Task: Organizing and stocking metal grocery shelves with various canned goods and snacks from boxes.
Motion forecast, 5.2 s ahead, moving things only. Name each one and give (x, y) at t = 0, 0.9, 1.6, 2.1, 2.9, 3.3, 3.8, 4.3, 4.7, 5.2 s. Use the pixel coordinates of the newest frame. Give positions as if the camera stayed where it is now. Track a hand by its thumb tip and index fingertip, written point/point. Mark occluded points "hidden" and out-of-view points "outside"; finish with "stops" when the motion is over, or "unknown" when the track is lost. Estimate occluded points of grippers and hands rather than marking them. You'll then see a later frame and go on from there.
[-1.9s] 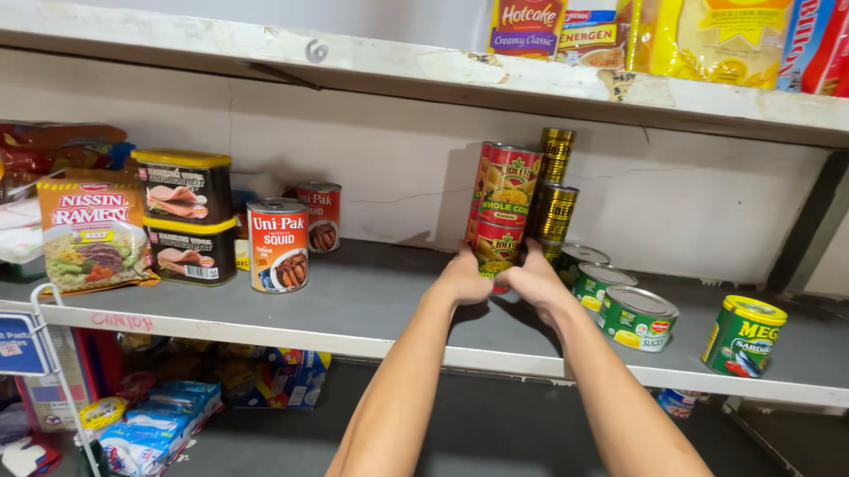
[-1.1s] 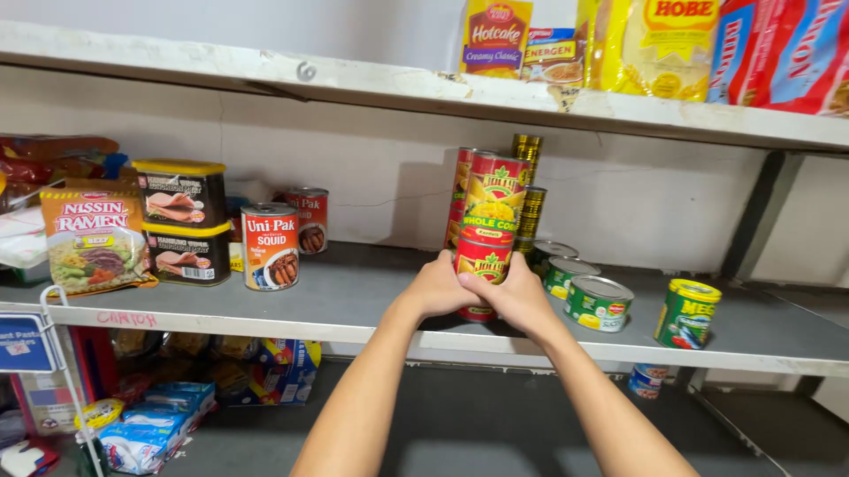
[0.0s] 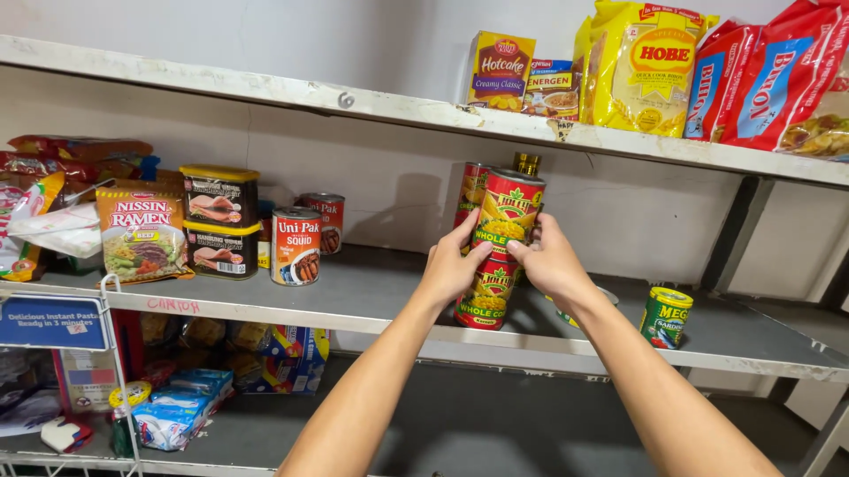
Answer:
red Jolly whole corn can: (508, 211) (514, 268) outside outside outside outside outside outside outside outside
left hand: (491, 246)/(475, 206) (487, 313)/(472, 241) outside/(246, 453) outside outside outside outside outside outside outside
right hand: (511, 245)/(524, 217) (539, 289)/(535, 251) outside/(346, 470) outside outside outside outside outside outside outside

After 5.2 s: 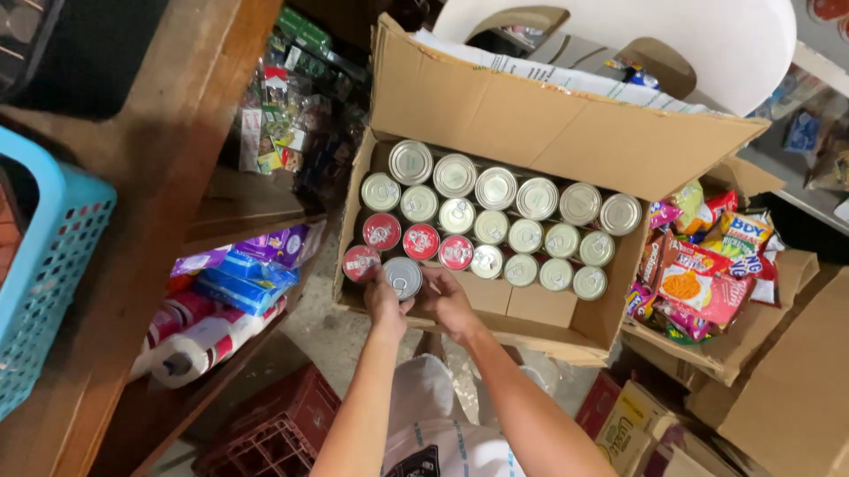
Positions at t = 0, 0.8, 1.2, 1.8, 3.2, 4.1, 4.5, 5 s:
red Jolly whole corn can: (401, 280) (442, 307) stops
left hand: (375, 266)/(383, 268) (455, 308)/(414, 288) (597, 331)/(563, 283) outside unknown
right hand: (424, 311)/(420, 273) (549, 408)/(554, 359) (621, 428)/(634, 389) outside unknown

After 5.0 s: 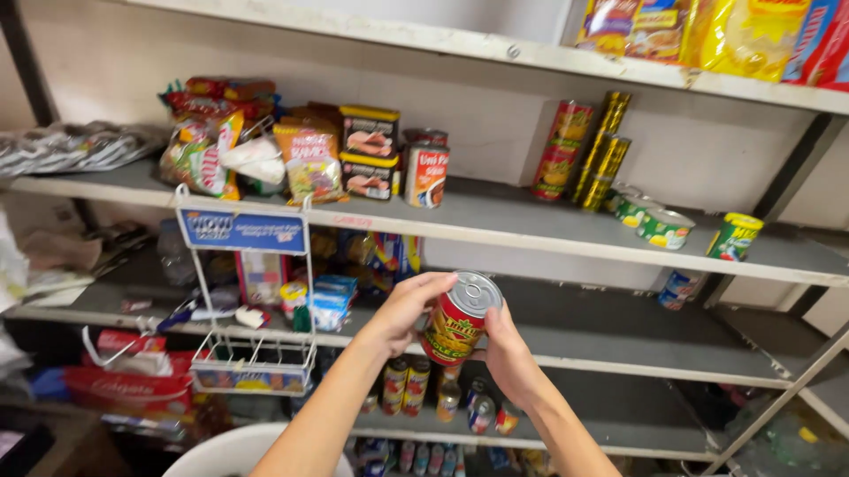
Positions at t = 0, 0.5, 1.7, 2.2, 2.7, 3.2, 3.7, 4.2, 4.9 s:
red Jolly whole corn can: (459, 319) (346, 430) outside outside outside outside outside outside outside
left hand: (450, 279)/(460, 281) (328, 381)/(353, 382) outside outside outside outside outside outside outside
right hand: (492, 307)/(474, 284) (387, 386)/(364, 391) outside outside outside outside outside outside outside

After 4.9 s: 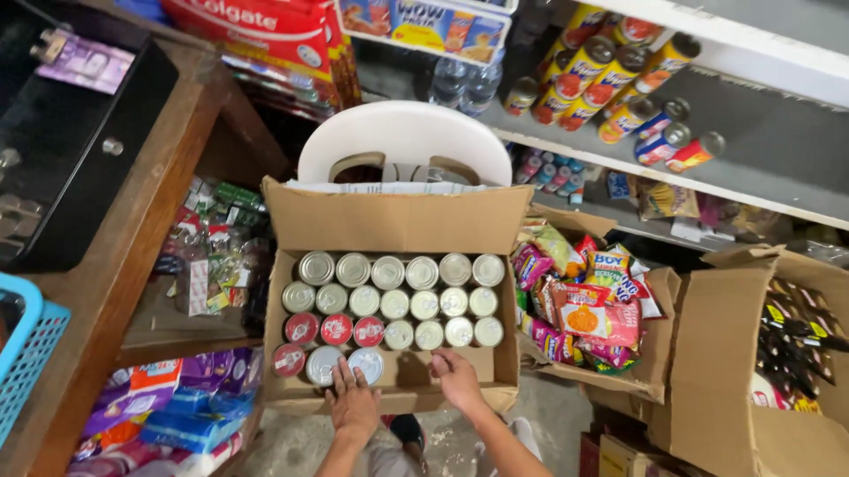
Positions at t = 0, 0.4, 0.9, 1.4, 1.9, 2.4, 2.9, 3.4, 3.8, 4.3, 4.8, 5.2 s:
left hand: (378, 391)/(354, 367) (392, 383)/(366, 355) (535, 325)/(527, 294) (757, 271)/(753, 238) outside outside outside outside outside outside outside outside
right hand: (436, 355)/(433, 350) (475, 350)/(469, 345) (558, 311)/(547, 304) (750, 266)/(728, 253) outside outside outside outside outside outside outside outside

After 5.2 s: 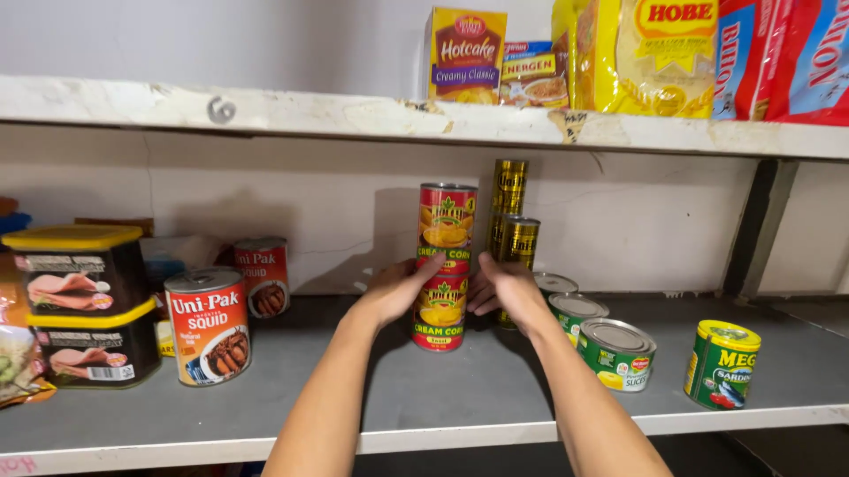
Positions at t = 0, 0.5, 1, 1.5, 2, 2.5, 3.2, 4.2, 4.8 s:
red Jolly cream corn can: (446, 227) (453, 243) (452, 256) (449, 271) (444, 262) (468, 248) outside hidden hidden
red Jolly cream corn can: (439, 310) (445, 340) (444, 371) (443, 385) (443, 378) stops
left hand: (439, 257)/(429, 270) (446, 284)/(424, 311) (441, 301)/(431, 319) (454, 317)/(427, 303) (447, 313)/(429, 281) (474, 314)/(444, 269) outside outside unknown
right hand: (486, 254)/(468, 284) (479, 279)/(461, 286) (484, 303)/(463, 311) (478, 306)/(459, 299) (473, 299)/(464, 263) (504, 297)/(491, 239) outside/(501, 441) outside outside

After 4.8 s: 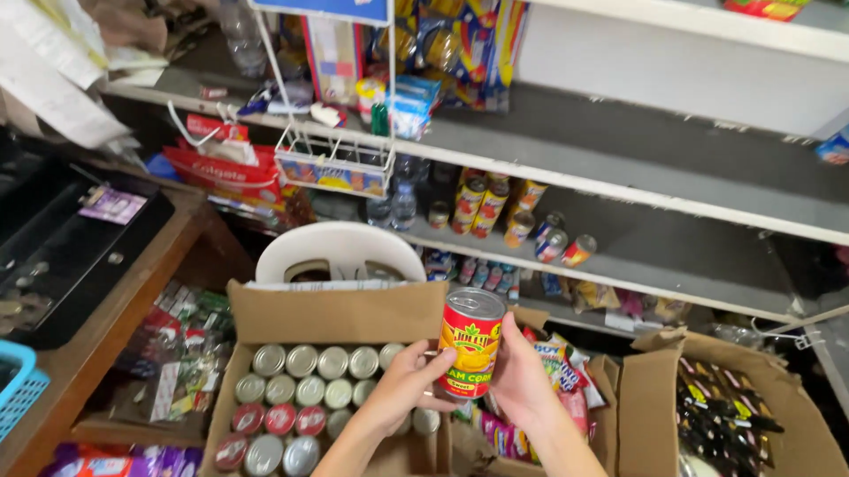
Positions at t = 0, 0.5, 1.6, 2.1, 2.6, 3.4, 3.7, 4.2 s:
red Jolly cream corn can: (468, 343) (371, 397) (357, 436) (355, 442) (351, 440) (346, 432) stops
left hand: (449, 351)/(458, 347) (337, 377)/(363, 382) (335, 432)/(352, 431) (330, 443)/(352, 439) (327, 440)/(348, 441) (327, 430)/(347, 431) (329, 426)/(349, 432) (334, 426)/(351, 431)
right hand: (511, 316)/(470, 316) (390, 376)/(381, 371) (357, 410)/(356, 418) (357, 420)/(359, 422) (350, 448)/(359, 416) stops

